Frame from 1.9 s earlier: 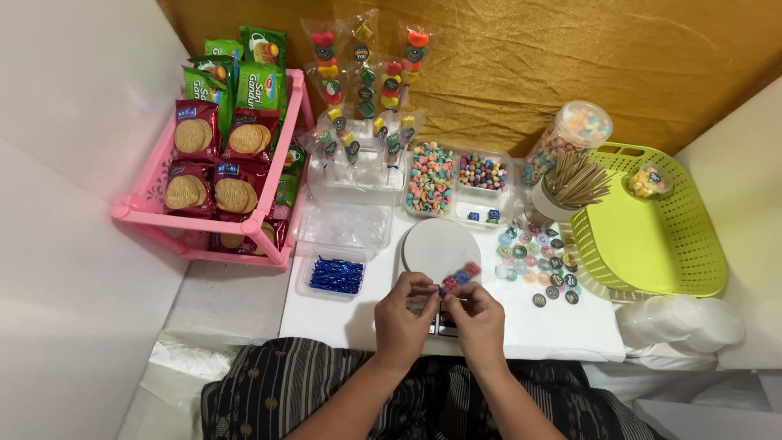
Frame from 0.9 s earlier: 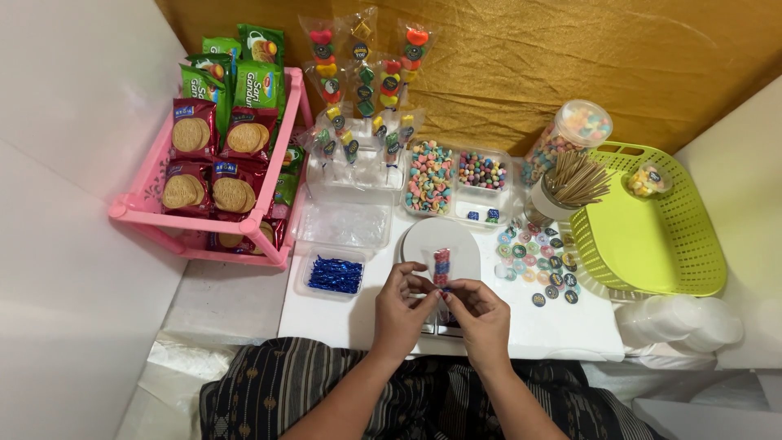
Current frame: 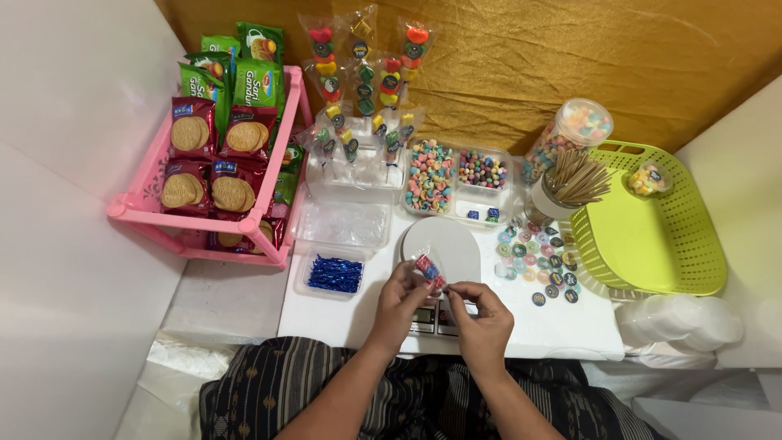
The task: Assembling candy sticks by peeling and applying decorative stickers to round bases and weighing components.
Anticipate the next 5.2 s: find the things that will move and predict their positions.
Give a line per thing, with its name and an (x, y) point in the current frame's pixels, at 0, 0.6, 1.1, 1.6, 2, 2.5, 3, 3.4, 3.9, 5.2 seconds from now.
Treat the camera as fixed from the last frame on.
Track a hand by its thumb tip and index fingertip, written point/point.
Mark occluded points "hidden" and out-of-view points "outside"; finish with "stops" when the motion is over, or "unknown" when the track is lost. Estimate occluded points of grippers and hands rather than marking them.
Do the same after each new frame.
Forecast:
left hand: (429, 288)/(428, 263) (438, 297)/(436, 292) (429, 286)/(429, 276) (430, 287)/(431, 279) (431, 286)/(431, 274) (433, 300)/(431, 269) (431, 305)/(430, 268) (432, 305)/(430, 274) (428, 297)/(428, 265) (429, 304)/(427, 255)
right hand: (450, 298)/(451, 287) (450, 295)/(447, 290) (435, 308)/(440, 291) (438, 304)/(436, 295) (446, 301)/(445, 294) (456, 295)/(449, 283) (451, 307)/(444, 295) (448, 306)/(449, 302) (450, 298)/(448, 286) (451, 305)/(446, 304)

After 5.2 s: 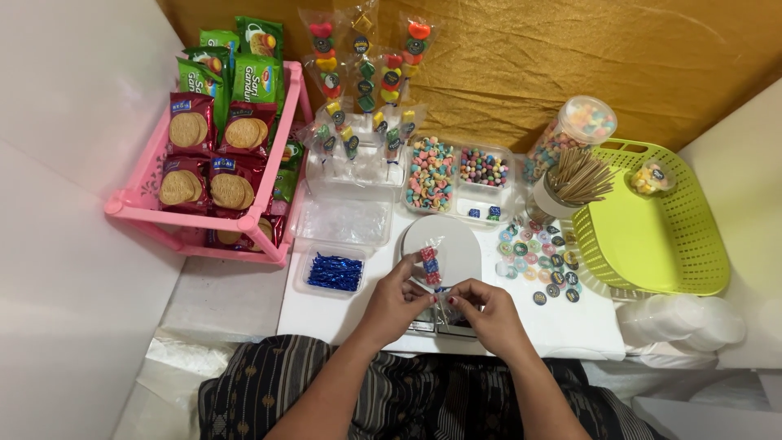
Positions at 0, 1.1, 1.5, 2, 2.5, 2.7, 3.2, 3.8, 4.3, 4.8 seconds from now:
left hand: (431, 303)/(429, 253) (428, 272)/(426, 266) (433, 276)/(427, 254) (430, 265)/(423, 237) (492, 302)/(497, 274) (530, 303)/(509, 268) (518, 270)/(489, 269) (503, 267)/(503, 259) (519, 294)/(507, 262) (523, 288)/(510, 269)
right hand: (452, 303)/(447, 302) (447, 296)/(448, 285) (450, 295)/(450, 284) (502, 293)/(512, 275) (513, 285)/(511, 270) (538, 279)/(532, 261) (536, 281)/(534, 261) (555, 280)/(547, 257) (535, 292)/(534, 276) (531, 295)/(537, 287)

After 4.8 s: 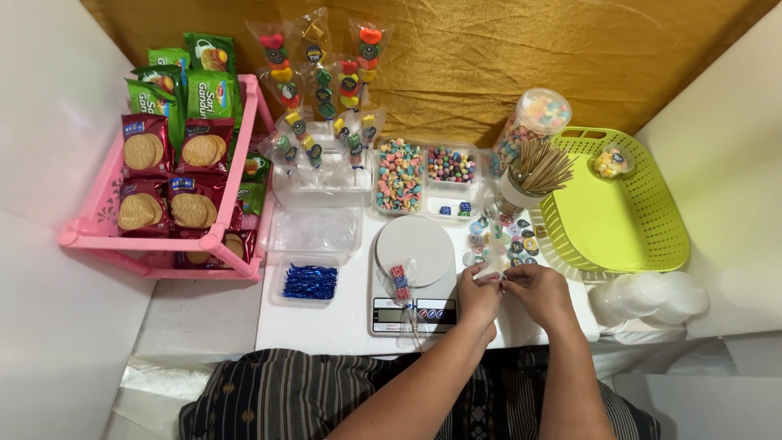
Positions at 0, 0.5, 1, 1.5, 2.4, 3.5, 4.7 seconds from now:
left hand: (494, 281)/(482, 263) (488, 283)/(474, 263) (492, 280)/(474, 263) (498, 276)/(493, 268) (505, 277)/(499, 275) stops
right hand: (502, 287)/(508, 278) (511, 287)/(510, 279) (516, 288)/(513, 273) (516, 282)/(513, 271) stops

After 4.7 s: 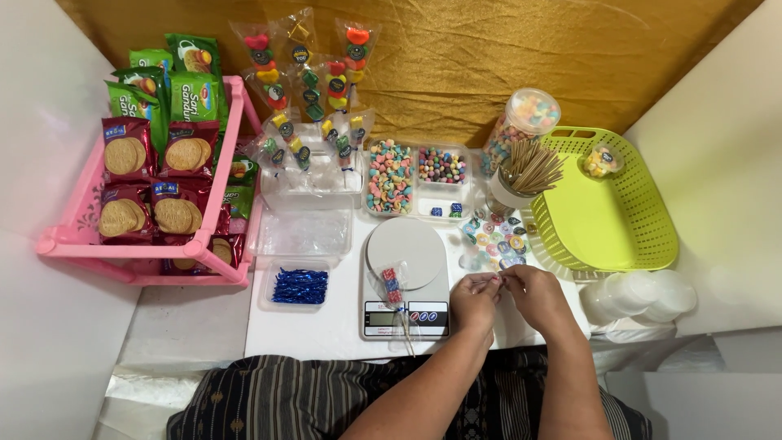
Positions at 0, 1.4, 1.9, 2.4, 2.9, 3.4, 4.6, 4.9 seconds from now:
round yellow sticker: hidden (528, 248) (528, 248) (526, 250) (524, 251) (484, 254) (393, 285) (395, 286)
left hand: (496, 277)/(492, 275) (500, 320)/(470, 288) (505, 337)/(501, 301) (510, 325)/(507, 288) (515, 324)/(508, 289) (488, 273)/(475, 255) (381, 299)/(373, 291) (382, 291)/(382, 287)
right hand: (510, 282)/(505, 278) (517, 286)/(515, 282) (534, 269)/(535, 250) (521, 257)/(518, 254) (533, 255)/(530, 248) (494, 256)/(497, 248) (398, 289)/(400, 287) (398, 288)/(400, 288)

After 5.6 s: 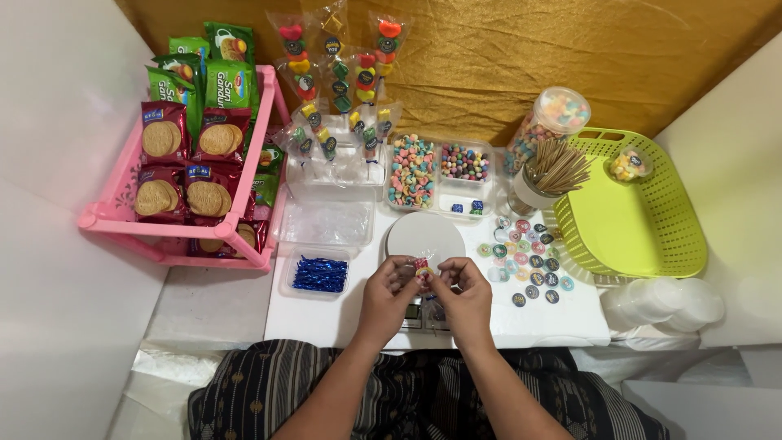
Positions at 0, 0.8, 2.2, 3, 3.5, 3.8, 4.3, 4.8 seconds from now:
wrapped red and blue candy stick: (423, 276) (422, 281) (446, 272) (329, 140) (334, 144) (339, 147) stops
round yellow sticker: (423, 276) (423, 280) (444, 272) (330, 142) (335, 147) (340, 149) stops
left hand: (421, 280)/(419, 260) (416, 275)/(417, 265) (442, 303)/(435, 282) (338, 169)/(333, 165) (341, 167)/(341, 163) (344, 171)/(344, 167) (346, 172)/(346, 170) (339, 178)/(334, 165)
right hand: (428, 277)/(438, 270) (424, 277)/(427, 268) (451, 265)/(449, 260) (460, 264)/(452, 258) (453, 265)/(443, 262) stops

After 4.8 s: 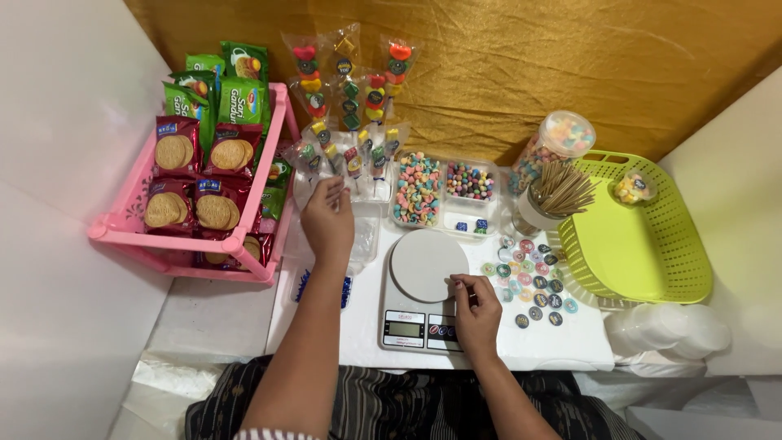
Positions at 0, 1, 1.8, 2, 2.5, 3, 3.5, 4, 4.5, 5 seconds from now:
wooden skewer: hidden (588, 180) (490, 280) (454, 295) (451, 300) (461, 275) (468, 272) (449, 270) (432, 278) (433, 279)
blue wrapped candy: (461, 226) (461, 226) (461, 226) (461, 226) (461, 226) (463, 223) (466, 220) (420, 246) (406, 243) (412, 246)
left hand: (348, 194)/(343, 181) (397, 273)/(403, 259) (410, 283)/(417, 273) (421, 279)/(430, 266) (462, 231)/(464, 221) (461, 233)/(467, 236) (459, 222)/(472, 213) (413, 251)/(414, 240) (402, 250)/(402, 235) (408, 254)/(409, 239)
right hand: (458, 282)/(449, 279) (594, 170)/(598, 171) (510, 289)/(513, 262) (477, 300)/(469, 289) (471, 306)/(463, 302) (468, 307)/(460, 301) (468, 307)/(460, 298) (460, 304)/(455, 293) (452, 309)/(450, 301) (453, 309)/(451, 300)

